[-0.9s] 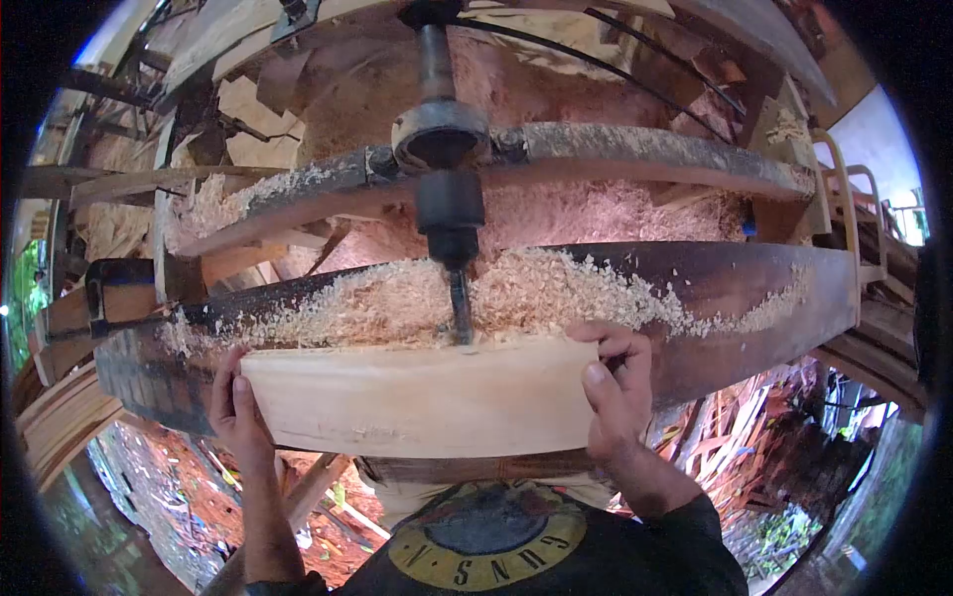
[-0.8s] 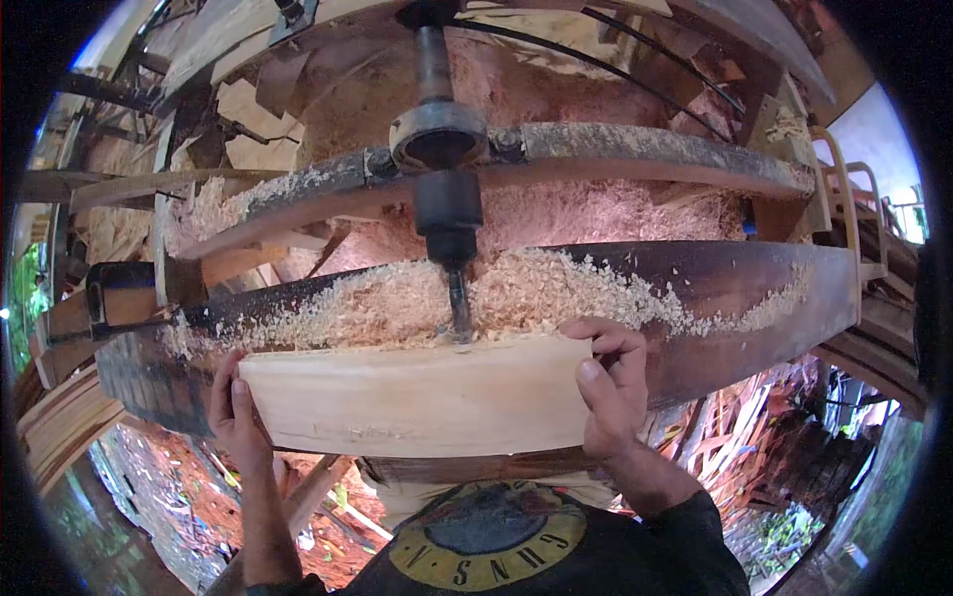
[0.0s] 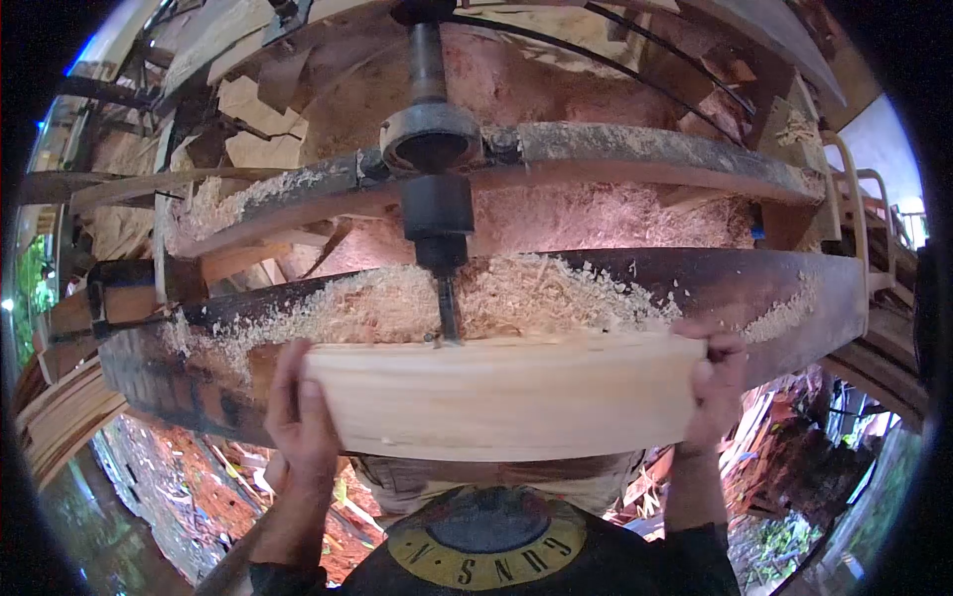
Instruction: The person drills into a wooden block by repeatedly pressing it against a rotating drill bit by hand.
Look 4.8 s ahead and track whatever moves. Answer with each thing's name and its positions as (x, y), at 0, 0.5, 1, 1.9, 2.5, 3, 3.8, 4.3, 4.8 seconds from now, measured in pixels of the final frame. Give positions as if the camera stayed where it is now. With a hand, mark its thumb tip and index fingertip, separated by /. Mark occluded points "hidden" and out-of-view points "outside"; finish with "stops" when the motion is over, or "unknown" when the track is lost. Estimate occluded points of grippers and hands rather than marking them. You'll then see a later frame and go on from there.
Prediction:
pale rectangular wooden block: (509, 399) (392, 401) (469, 401) (429, 401) (459, 401) (428, 402) (388, 402) (492, 400) (392, 403)
left hand: (305, 382)/(298, 348) (227, 369)/(224, 343) (275, 376)/(269, 343) (251, 381)/(248, 352) (282, 385)/(281, 351) (256, 390)/(250, 360) (230, 378)/(227, 349) (304, 387)/(297, 352) (225, 383)/(223, 355)
right hand: (687, 368)/(698, 341) (574, 374)/(587, 346) (659, 373)/(670, 347) (623, 365)/(635, 334) (673, 356)/(683, 329) (628, 355)/(641, 327) (593, 364)/(607, 333) (706, 342)/(715, 313) (586, 361)/(598, 335)

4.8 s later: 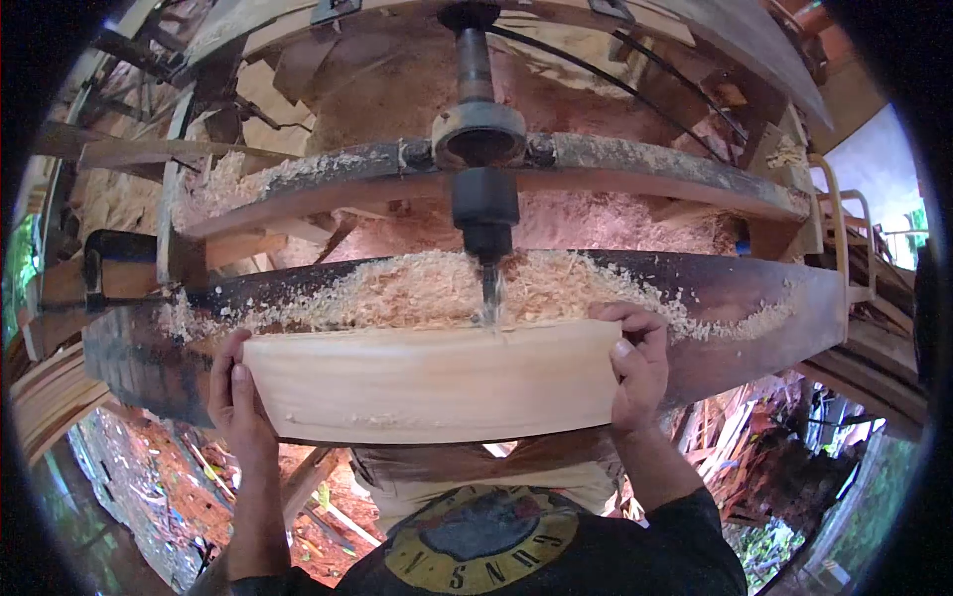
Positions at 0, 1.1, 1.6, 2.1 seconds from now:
pale rectangular wooden block: (435, 384) (473, 384) (433, 385) (459, 442)
left hand: (239, 367)/(237, 336) (271, 365)/(270, 335) (239, 360)/(241, 331) (275, 414)/(265, 383)
right hand: (614, 345)/(624, 322) (653, 349)/(669, 323) (614, 353)/(627, 326) (642, 413)/(650, 385)

